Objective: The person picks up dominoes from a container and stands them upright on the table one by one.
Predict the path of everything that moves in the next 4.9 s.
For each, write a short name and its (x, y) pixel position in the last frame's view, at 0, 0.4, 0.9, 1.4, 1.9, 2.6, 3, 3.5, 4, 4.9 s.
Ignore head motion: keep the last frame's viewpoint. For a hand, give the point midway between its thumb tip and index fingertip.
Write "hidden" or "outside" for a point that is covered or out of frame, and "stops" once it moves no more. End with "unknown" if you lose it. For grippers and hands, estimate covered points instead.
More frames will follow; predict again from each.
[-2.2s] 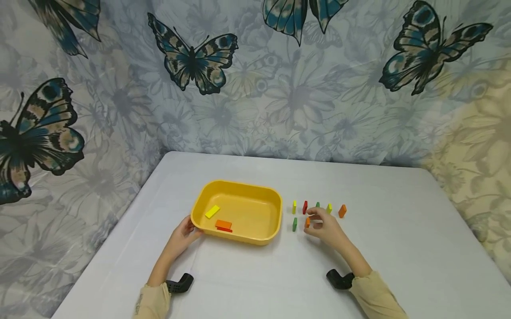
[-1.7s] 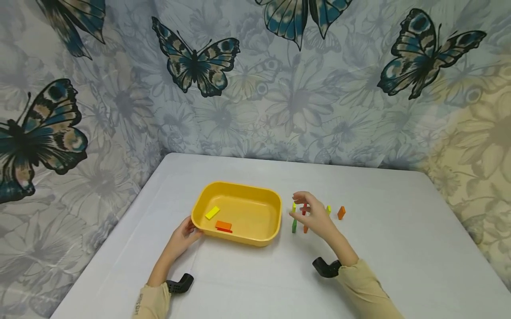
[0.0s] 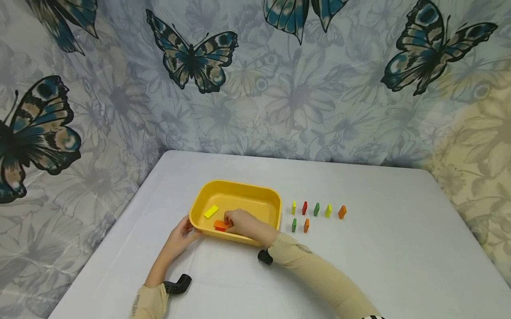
red domino: (222, 229) (222, 228) (224, 226) (223, 221) (233, 214) (275, 209) (302, 214) (318, 222) (318, 226) (318, 227)
right hand: (232, 229) (229, 228) (229, 228) (227, 224) (238, 215) (280, 208) (307, 214) (324, 222) (324, 228) (323, 227)

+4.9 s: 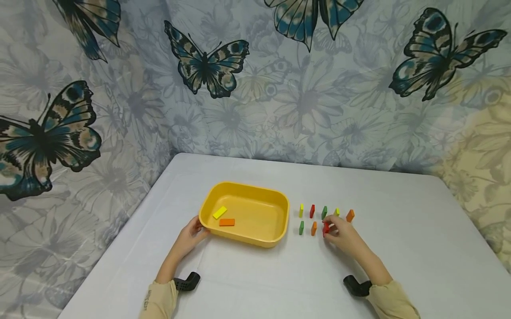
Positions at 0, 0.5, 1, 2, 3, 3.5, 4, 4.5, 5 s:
orange domino: (227, 222) (227, 222) (227, 222) (227, 222) (224, 223) (224, 222) (231, 215) (259, 212) (316, 209)
right hand: (330, 230) (331, 221) (301, 207) (235, 205) (229, 219) (231, 222) (233, 219) (264, 213) (323, 210)

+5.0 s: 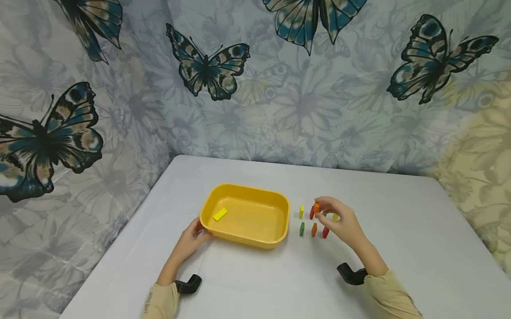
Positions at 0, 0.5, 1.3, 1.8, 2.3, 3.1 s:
orange domino: (317, 209) (339, 223) (342, 232) stops
yellow domino: (220, 214) (220, 214) (220, 214) (220, 214) (220, 214) (227, 224)
right hand: (323, 210) (347, 226) (350, 232) (314, 206) (240, 199) (236, 224)

